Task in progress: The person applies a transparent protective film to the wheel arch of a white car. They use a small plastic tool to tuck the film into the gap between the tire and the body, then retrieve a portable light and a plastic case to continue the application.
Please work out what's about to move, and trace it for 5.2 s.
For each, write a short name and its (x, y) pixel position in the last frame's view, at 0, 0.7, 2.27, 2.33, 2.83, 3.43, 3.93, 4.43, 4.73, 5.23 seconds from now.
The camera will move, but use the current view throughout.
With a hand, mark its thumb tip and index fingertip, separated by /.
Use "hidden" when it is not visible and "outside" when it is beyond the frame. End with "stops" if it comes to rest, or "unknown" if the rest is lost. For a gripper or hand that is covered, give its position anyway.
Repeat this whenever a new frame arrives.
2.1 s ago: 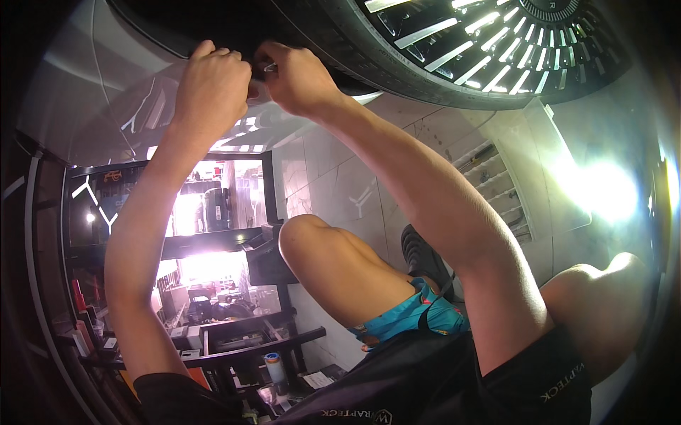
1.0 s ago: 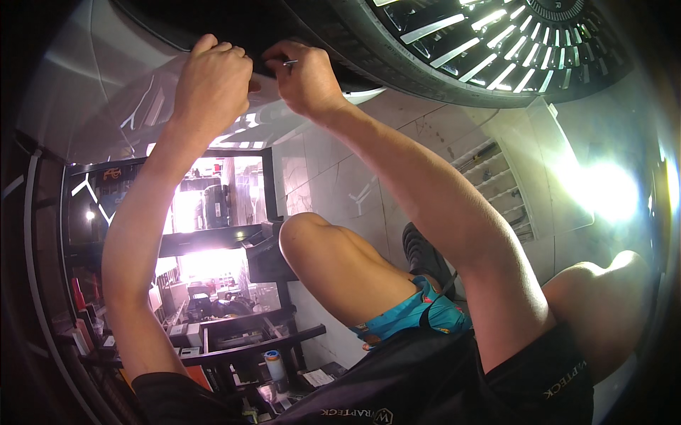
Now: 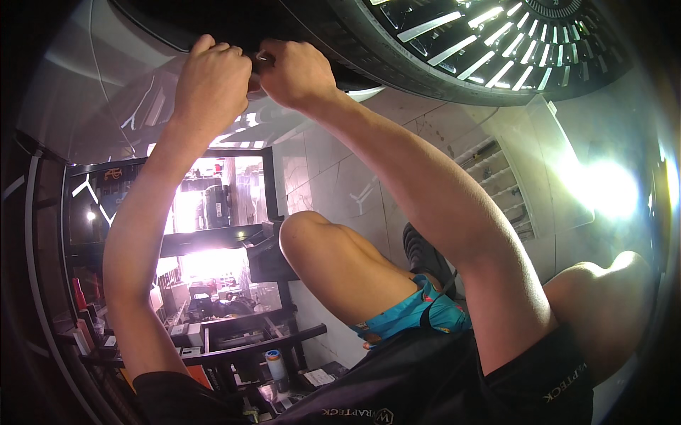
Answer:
small thin metal tool: (263, 57) (266, 50) (281, 39) (281, 38) (287, 41) (289, 49) (287, 47) (303, 62) (321, 80) (298, 84)
left hand: (240, 78)/(234, 77) (232, 80)/(236, 71) (234, 80)/(231, 79) (230, 80)/(230, 78) (234, 79)/(232, 75) (243, 75)/(235, 74) (241, 78)/(240, 70) (235, 85)/(243, 63) (236, 91)/(245, 62) (240, 93)/(244, 64)
right hand: (260, 64)/(262, 62) (262, 51)/(266, 63) (259, 68)/(265, 62) (261, 70)/(265, 63) (268, 60)/(261, 58) (268, 61)/(266, 60) (269, 61)/(264, 58) (267, 68)/(262, 66) (281, 70)/(279, 69) (266, 73)/(262, 69)

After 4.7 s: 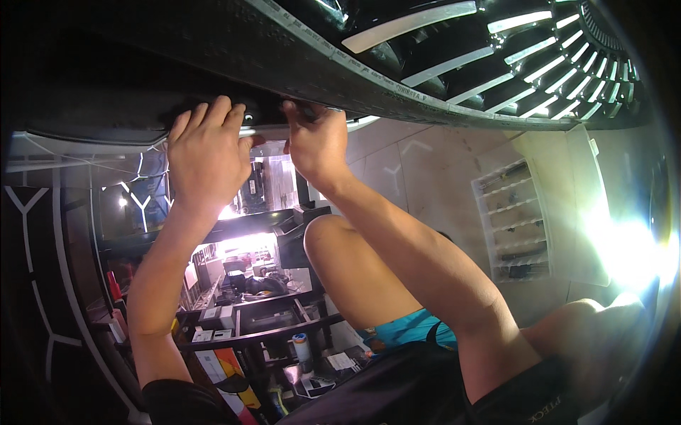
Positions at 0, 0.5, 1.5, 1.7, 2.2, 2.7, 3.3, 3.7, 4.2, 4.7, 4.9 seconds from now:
small thin metal tool: (330, 109) (302, 121) (349, 123) (337, 129) (307, 127) (294, 132) (283, 134) (284, 122) (270, 97) (258, 84) (278, 78)
left hand: (236, 139)/(239, 105) (240, 140)/(238, 108) (249, 142)/(235, 114) (248, 141)/(238, 122) (252, 138)/(238, 130) (243, 145)/(236, 144) (246, 135)/(236, 146) (266, 201)/(272, 200) (252, 250)/(267, 242) (256, 261)/(274, 248) (259, 259)/(276, 246)
right hand: (283, 103)/(282, 100) (265, 114)/(260, 108) (305, 111)/(306, 109) (294, 114)/(293, 111) (266, 115)/(265, 111) (266, 118)/(261, 111) (268, 115)/(258, 106) (264, 110)/(263, 104) (266, 98)/(271, 101) (244, 91)/(281, 110) (254, 84)/(289, 104)

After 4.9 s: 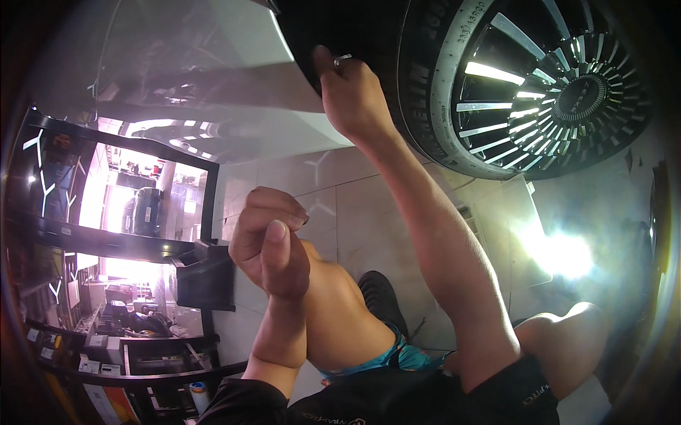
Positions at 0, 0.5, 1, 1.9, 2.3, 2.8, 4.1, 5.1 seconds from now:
small thin metal tool: (342, 60) (339, 96) (336, 101) (369, 85) (392, 76) (374, 49) (323, 104) (364, 86)
left hand: (277, 230)/(292, 222) (260, 232)/(276, 226) (251, 233)/(272, 228) (309, 189)/(313, 193) (329, 173)/(324, 179) (355, 156)/(358, 157) (305, 153)/(322, 157) (327, 144)/(342, 150)
right hand: (322, 51)/(327, 89) (324, 74)/(320, 65) (323, 79)/(325, 67) (340, 71)/(337, 60) (345, 65)/(346, 68) (347, 71)/(343, 72) (323, 93)/(324, 75) (344, 71)/(341, 57)

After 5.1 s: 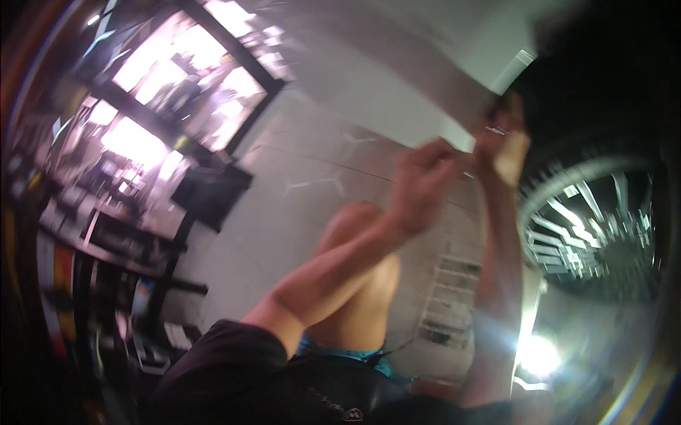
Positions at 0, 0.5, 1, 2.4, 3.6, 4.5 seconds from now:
small thin metal tool: (496, 131) (518, 133) (518, 117) (482, 101) (483, 96) hidden
left hand: (455, 160)/(458, 172) (470, 147)/(470, 161) (465, 142)/(470, 151) (432, 97)/(438, 87) (403, 91)/(408, 70) (467, 152)/(470, 162)
right hand: (490, 107)/(493, 94) (497, 101)/(497, 91) (502, 93)/(497, 86) (489, 118)/(490, 99) (486, 103)/(486, 96) (484, 104)/(480, 97)

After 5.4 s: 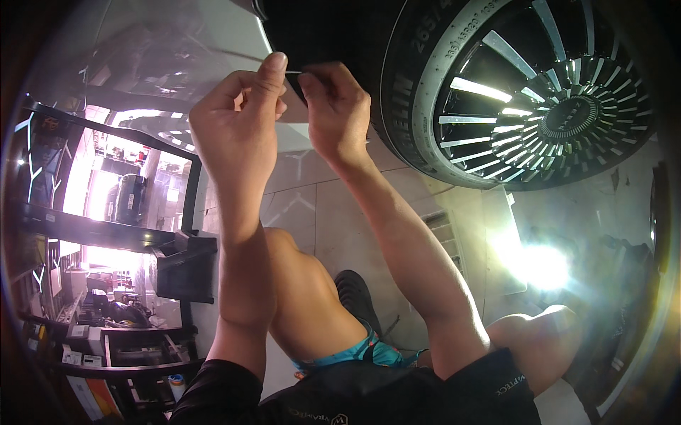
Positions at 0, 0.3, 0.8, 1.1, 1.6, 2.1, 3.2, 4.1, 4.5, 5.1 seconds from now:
small thin metal tool: (293, 72) (288, 46) (300, 32) (305, 42) hidden hidden hidden hidden hidden hidden
left hand: (280, 53)/(279, 89) (239, 76)/(274, 109) (269, 86)/(285, 103) (353, 101)/(349, 76) (355, 87)/(344, 58) (281, 114)/(282, 96) (291, 83)/(289, 79) (297, 78)/(297, 70) (303, 72)/(296, 69) (302, 74)/(296, 69)
right hand: (305, 78)/(306, 75) (305, 73)/(306, 80) (305, 59)/(307, 83) (299, 63)/(302, 86) (299, 63)/(299, 81) (306, 63)/(302, 86) (307, 66)/(297, 77) (319, 67)/(304, 66) (306, 68)/(299, 46) (306, 78)/(299, 68)

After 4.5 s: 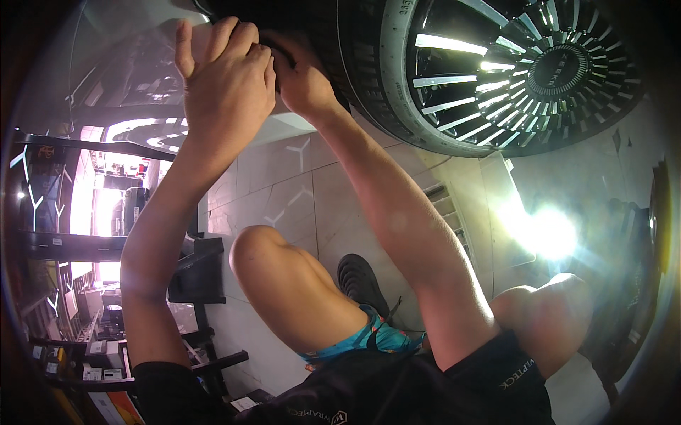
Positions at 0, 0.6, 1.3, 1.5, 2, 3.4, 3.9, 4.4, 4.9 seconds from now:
small thin metal tool: hidden hidden hidden hidden (277, 66) hidden hidden (263, 59) (276, 87)
right hand: (274, 54)/(265, 35) (275, 64)/(268, 56) (276, 62)/(275, 48) (276, 65)/(280, 47) (293, 85)/(291, 77) (265, 64)/(269, 35) (268, 62)/(270, 33) (274, 68)/(275, 45) (286, 114)/(285, 78)

